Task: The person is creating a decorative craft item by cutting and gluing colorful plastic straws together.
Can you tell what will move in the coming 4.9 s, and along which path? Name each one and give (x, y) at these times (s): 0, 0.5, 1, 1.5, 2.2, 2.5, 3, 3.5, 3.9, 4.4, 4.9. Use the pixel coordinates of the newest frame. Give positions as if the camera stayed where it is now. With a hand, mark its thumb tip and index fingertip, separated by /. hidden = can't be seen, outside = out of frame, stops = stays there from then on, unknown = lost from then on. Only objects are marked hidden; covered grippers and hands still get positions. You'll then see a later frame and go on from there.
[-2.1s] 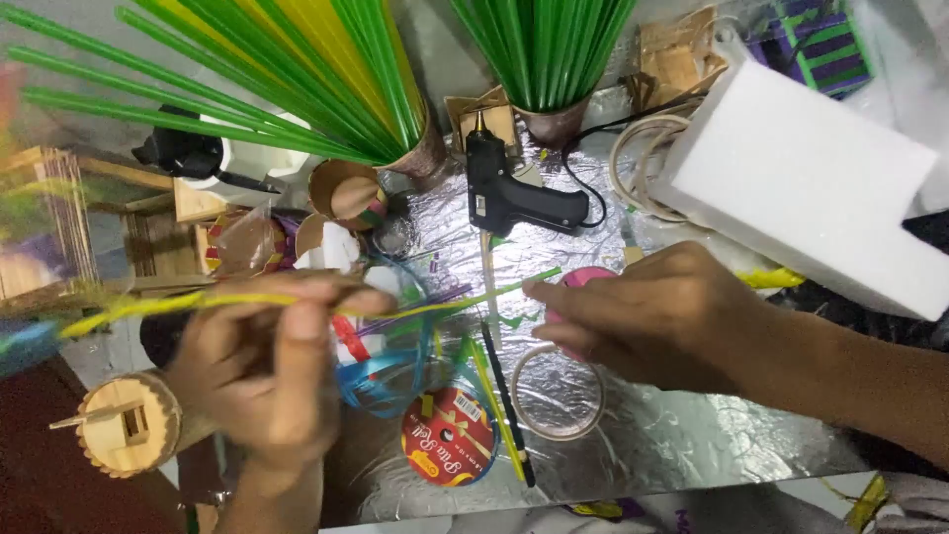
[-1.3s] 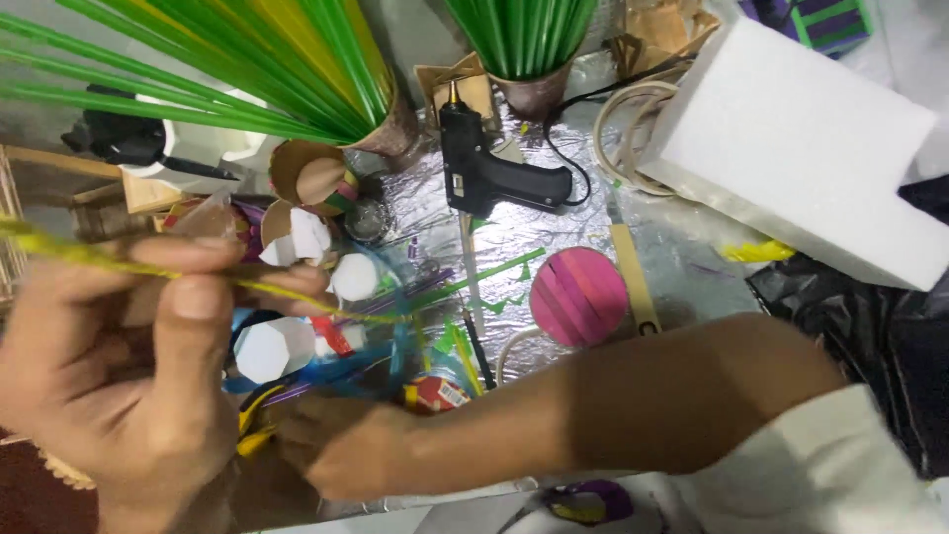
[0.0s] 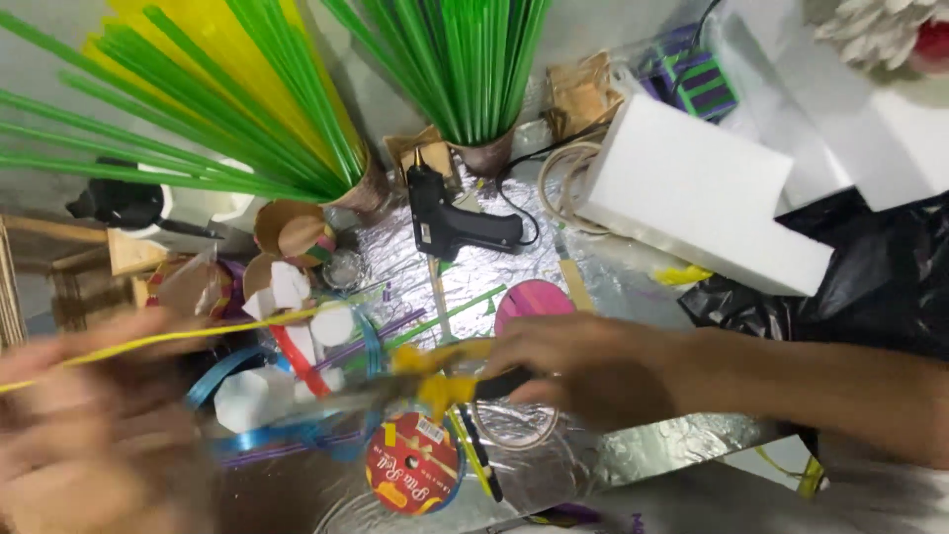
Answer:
straw flower with yellow stem: (89, 357) (296, 302) (281, 312) (267, 305) (276, 304) (297, 287) (332, 286) (341, 283) (352, 285) (398, 359) (401, 355)
yellow and black pliers: (433, 380) (581, 224) (612, 243) (617, 265) (510, 259) (509, 269) (450, 304) (499, 255) (487, 246) (526, 252) (517, 249)
left hand: (63, 380)/(55, 350) (411, 274)/(395, 276) (388, 286)/(369, 294) (371, 270)/(352, 283) (387, 266)/(360, 275) (407, 254)/(384, 261) (432, 260)/(415, 265) (443, 258)/(421, 259) (468, 263)/(438, 262) (442, 229)/(481, 228) (499, 279)/(495, 285)
right hand: (515, 400)/(488, 389) (635, 331)/(580, 281) (610, 350)/(581, 307) (612, 358)/(584, 323) (542, 341)/(540, 312) (546, 350)/(559, 332) (517, 352)/(527, 334) (533, 326)/(543, 309) (533, 341)/(511, 305) (566, 329)/(564, 315) (548, 330)/(562, 324)

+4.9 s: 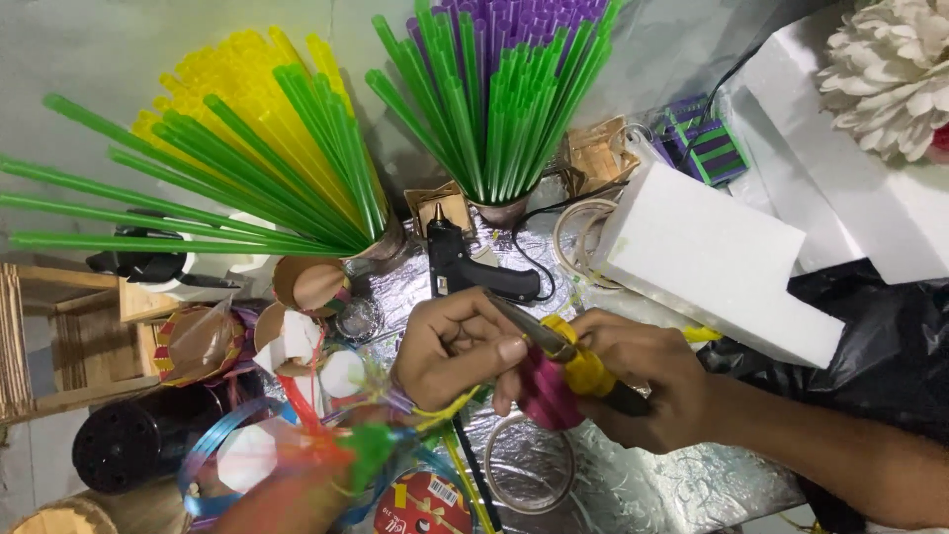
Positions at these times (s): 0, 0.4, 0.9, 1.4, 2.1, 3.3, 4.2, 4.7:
straw flower with yellow stem: (423, 426) (445, 421) (471, 420) (480, 415) (497, 409) (502, 418) (499, 387) (492, 386)
yellow and black pliers: (575, 360) (581, 339) (574, 336) (574, 331) (596, 337) (605, 337) (617, 310) (591, 322)
left hand: (524, 348)/(518, 352) (522, 336)/(522, 336) (530, 333)/(523, 332) (531, 333)/(526, 326) (543, 348)/(556, 324) (553, 359)/(567, 332) (534, 338)/(557, 324) (530, 333)/(546, 312)
right hand: (574, 403)/(588, 397) (589, 385)/(579, 374) (587, 392)/(583, 377) (582, 370)/(569, 362) (580, 360)/(557, 290) (593, 356)/(563, 310) (595, 336)/(597, 324) (574, 353)/(568, 343)

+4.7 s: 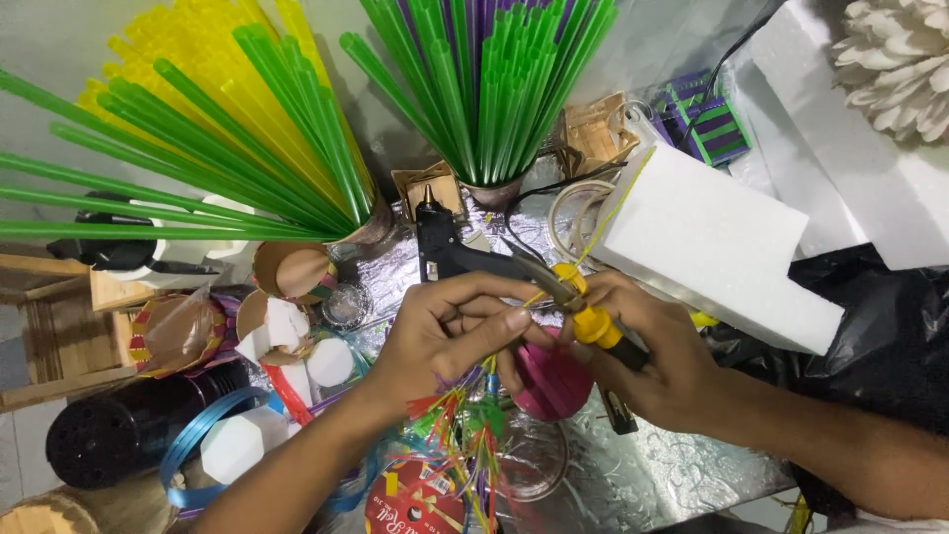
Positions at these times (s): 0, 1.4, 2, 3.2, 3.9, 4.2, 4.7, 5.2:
straw flower with yellow stem: (485, 380) (490, 391) (504, 418) (515, 436) (501, 454) (489, 464) (480, 427) (479, 426)
yellow and black pliers: (587, 311) (586, 314) (599, 334) (599, 337) (613, 343) (607, 357) (602, 326) (599, 330)
left hand: (523, 324)/(541, 302) (525, 322)/(537, 301) (536, 351)/(552, 348) (548, 363)/(548, 355) (553, 381)/(539, 386) (540, 371)/(543, 370) (530, 343)/(538, 340) (530, 340)/(538, 338)
right hand: (570, 344)/(563, 334) (569, 341)/(579, 342) (579, 345)/(567, 343) (560, 353)/(575, 348) (587, 363)/(607, 317) (572, 388)/(577, 393) (588, 352)/(627, 330) (584, 361)/(558, 343)

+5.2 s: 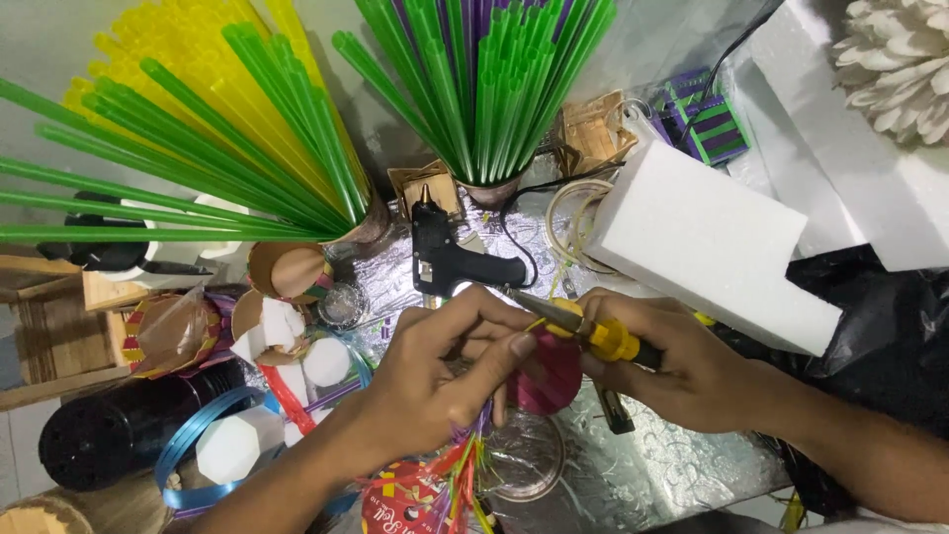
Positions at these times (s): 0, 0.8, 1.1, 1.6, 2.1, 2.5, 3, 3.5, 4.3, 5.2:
straw flower with yellow stem: (474, 427) (471, 419) (474, 419) (477, 431) (477, 433) (446, 415) (436, 409) (428, 413) (436, 393) (405, 404)
yellow and black pliers: (596, 331) (595, 334) (598, 332) (593, 336) (596, 329) (665, 338) (626, 339) hidden hidden hidden
black hot glue gun: (446, 258) (446, 258) (446, 258) (446, 258) (446, 258) (446, 258) (446, 258) (446, 258) (452, 255) (619, 292)
left hand: (526, 341)/(534, 339) (521, 331)/(523, 330) (519, 331)/(517, 331) (529, 339)/(529, 334) (529, 338)/(532, 343) (494, 321)/(493, 315) (480, 313)/(477, 311) (471, 330)/(470, 322) (439, 329)/(428, 327) (464, 312)/(454, 308)
right hand: (581, 362)/(554, 343) (584, 361)/(563, 358) (583, 361)/(560, 354) (594, 366)/(557, 325) (577, 357)/(586, 359) (683, 387)/(656, 372) (621, 389)/(625, 351) (524, 298)/(519, 259) (482, 283)/(478, 235) (600, 328)/(569, 277)

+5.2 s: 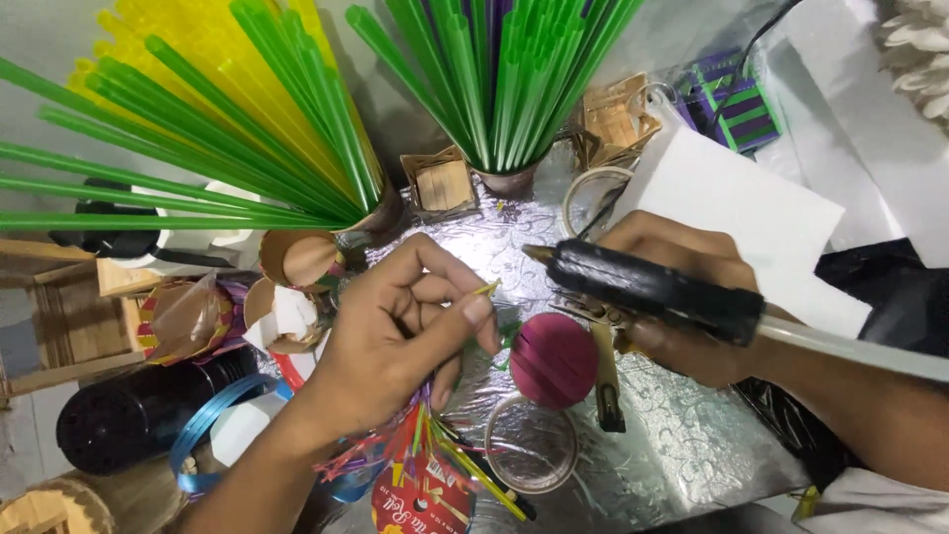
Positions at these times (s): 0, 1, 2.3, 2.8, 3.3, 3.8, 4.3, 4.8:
straw flower with yellow stem: (421, 400) (435, 386) (436, 382) (440, 380) (450, 349) (453, 349) (419, 373) (415, 371)
black hot glue gun: (652, 292) (625, 293) (642, 292) (642, 293) (640, 289) (636, 288) (527, 272) (460, 243)
left hand: (483, 307)/(472, 302) (494, 303)/(488, 301) (496, 304)/(487, 307) (495, 308)/(490, 300) (494, 301)/(497, 283) (498, 315)/(498, 296) (435, 373)/(436, 349) (443, 360)/(436, 344)
right hand: (625, 326)/(591, 272) (614, 326)/(618, 331) (624, 324)/(617, 329) (624, 324)/(626, 337) (618, 328)/(616, 332) (617, 328)/(611, 326) (548, 313)/(539, 259) (479, 275)/(477, 203)

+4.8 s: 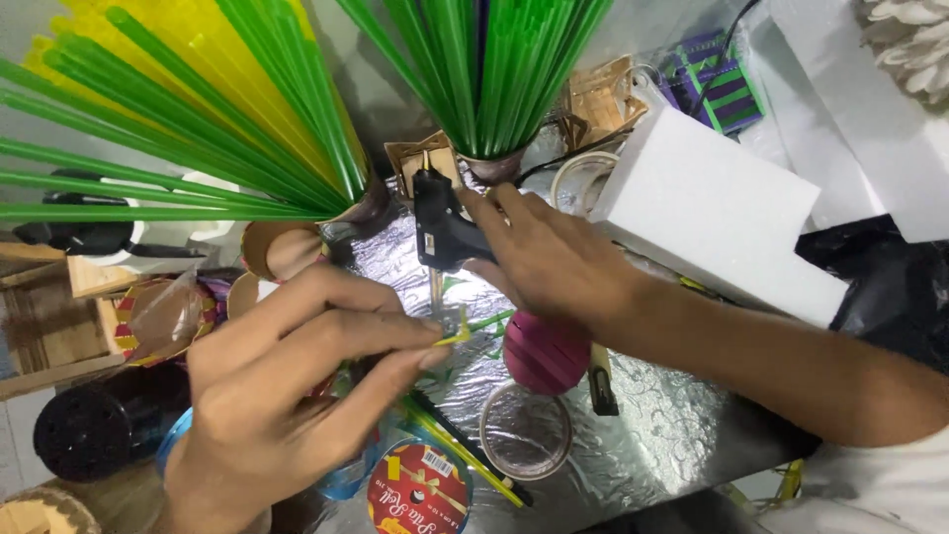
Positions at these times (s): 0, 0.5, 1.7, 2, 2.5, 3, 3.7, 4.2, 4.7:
straw flower with yellow stem: (408, 356) (401, 330) (415, 317) (413, 317) (420, 326) (400, 319) (416, 319) (431, 331) (436, 332)
left hand: (437, 344)/(428, 328) (459, 327)/(450, 307) (462, 311)/(465, 306) (455, 287)/(454, 283) (476, 313)/(482, 293) (459, 280)/(451, 282) (480, 293)/(469, 295) (488, 319)/(487, 297) (481, 315)/(490, 295)
right hand: (468, 262)/(464, 190) (506, 312)/(486, 294) (542, 286)/(549, 291) (532, 326)/(539, 313) (545, 251)/(543, 224) (548, 306)/(560, 287) (527, 332)/(484, 254) (518, 316)/(503, 299) (552, 277)/(519, 275)

